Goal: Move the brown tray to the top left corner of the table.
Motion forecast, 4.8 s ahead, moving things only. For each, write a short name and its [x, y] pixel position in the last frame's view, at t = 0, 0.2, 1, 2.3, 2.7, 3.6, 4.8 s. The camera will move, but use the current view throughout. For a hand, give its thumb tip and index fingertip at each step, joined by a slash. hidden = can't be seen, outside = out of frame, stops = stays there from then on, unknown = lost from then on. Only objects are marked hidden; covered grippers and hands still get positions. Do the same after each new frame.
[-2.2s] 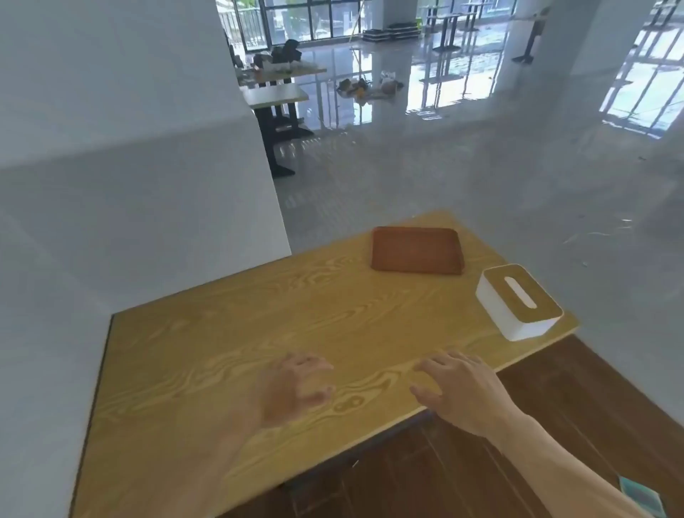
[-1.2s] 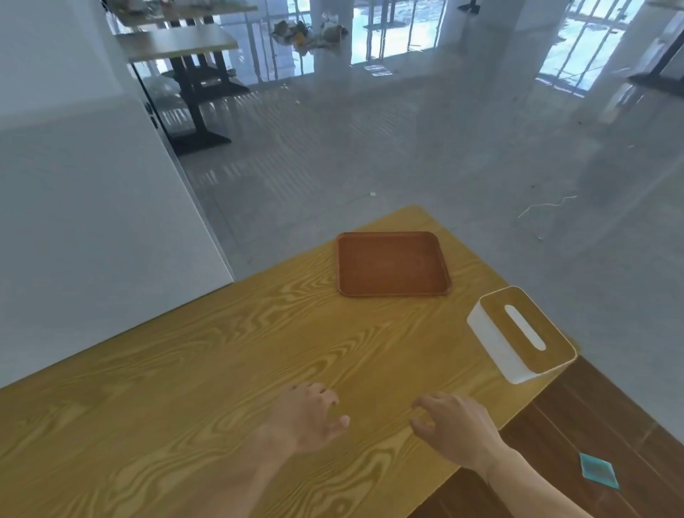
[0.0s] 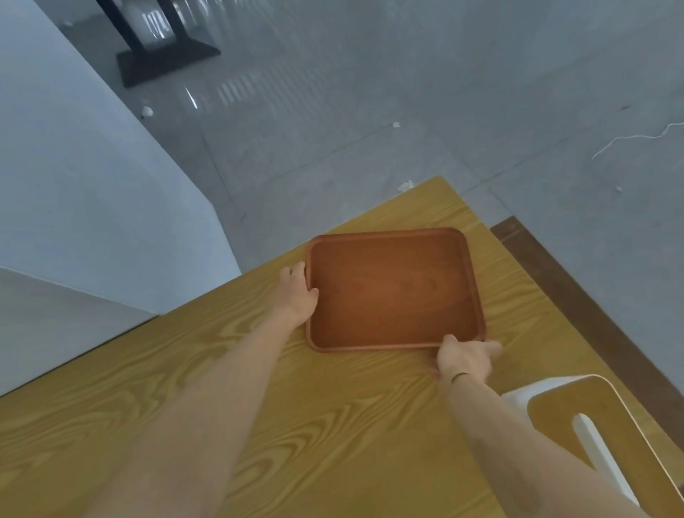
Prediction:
brown tray: [393, 289] [391, 291] [260, 419] outside [79, 517] [147, 408] [151, 392]
left hand: [314, 287]/[300, 260] [304, 292]/[300, 265] [139, 511]/[111, 475] outside outside [11, 470]/[2, 439] outside/[7, 484]
right hand: [449, 342]/[478, 343] [449, 346]/[477, 340] [356, 446]/[384, 403] outside outside [182, 458]/[207, 441] [180, 444]/[202, 387]

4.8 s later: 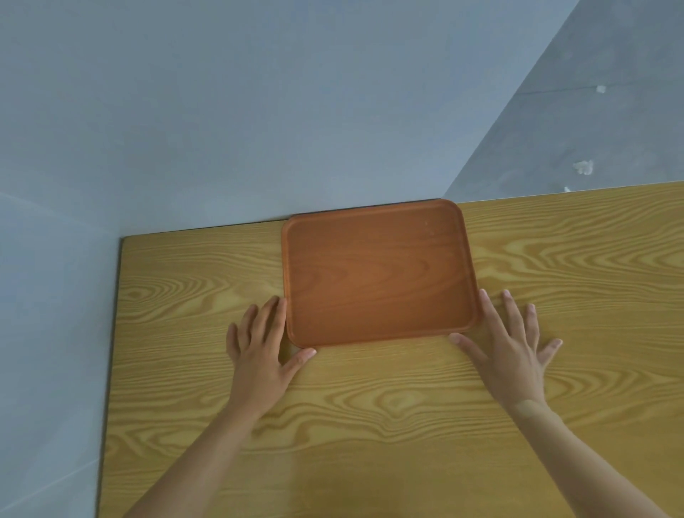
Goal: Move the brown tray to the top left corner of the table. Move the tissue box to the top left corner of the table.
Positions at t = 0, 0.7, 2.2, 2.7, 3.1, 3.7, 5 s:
brown tray: [379, 272] [388, 257] stops
left hand: [311, 347]/[280, 300] [300, 370]/[280, 327] outside outside outside outside outside
right hand: [455, 336]/[485, 293] [453, 369]/[480, 328] outside outside outside outside outside

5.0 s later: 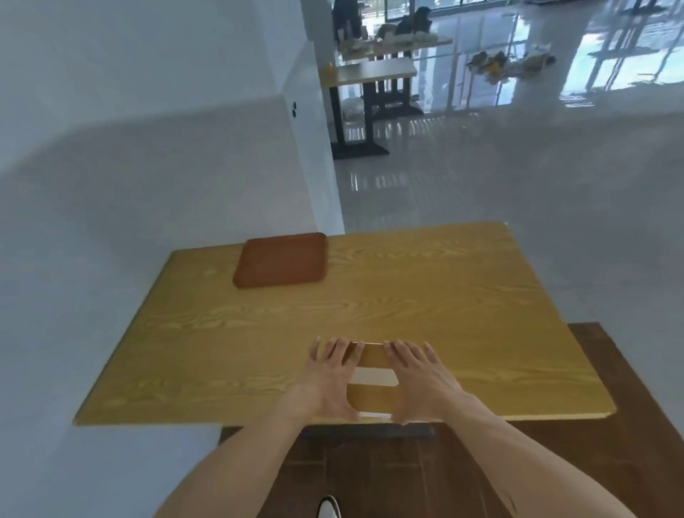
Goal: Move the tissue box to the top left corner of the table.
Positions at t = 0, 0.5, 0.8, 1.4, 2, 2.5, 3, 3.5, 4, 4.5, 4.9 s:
white tissue box with wooden lid: [373, 378] [281, 411] [206, 440] [146, 419] [166, 336] [175, 309] [176, 295] [173, 291] [169, 290] [170, 285] [173, 269]
left hand: [361, 415]/[360, 340] [265, 460]/[255, 379] [184, 496]/[173, 411] [120, 468]/[110, 395] [145, 366]/[141, 310] [152, 328]/[158, 284] [153, 310]/[162, 270] [155, 307]/[156, 269] [149, 325]/[144, 300] [153, 315]/[151, 293] [162, 295]/[157, 273]
right hand: [390, 413]/[387, 336] [295, 449]/[281, 367] [220, 482]/[204, 393] [154, 453]/[138, 377] [174, 355]/[165, 302] [176, 322]/[177, 277] [172, 307]/[179, 266] [162, 304]/[175, 263] [159, 318]/[173, 296] [164, 313]/[173, 289] [171, 294]/[174, 269]

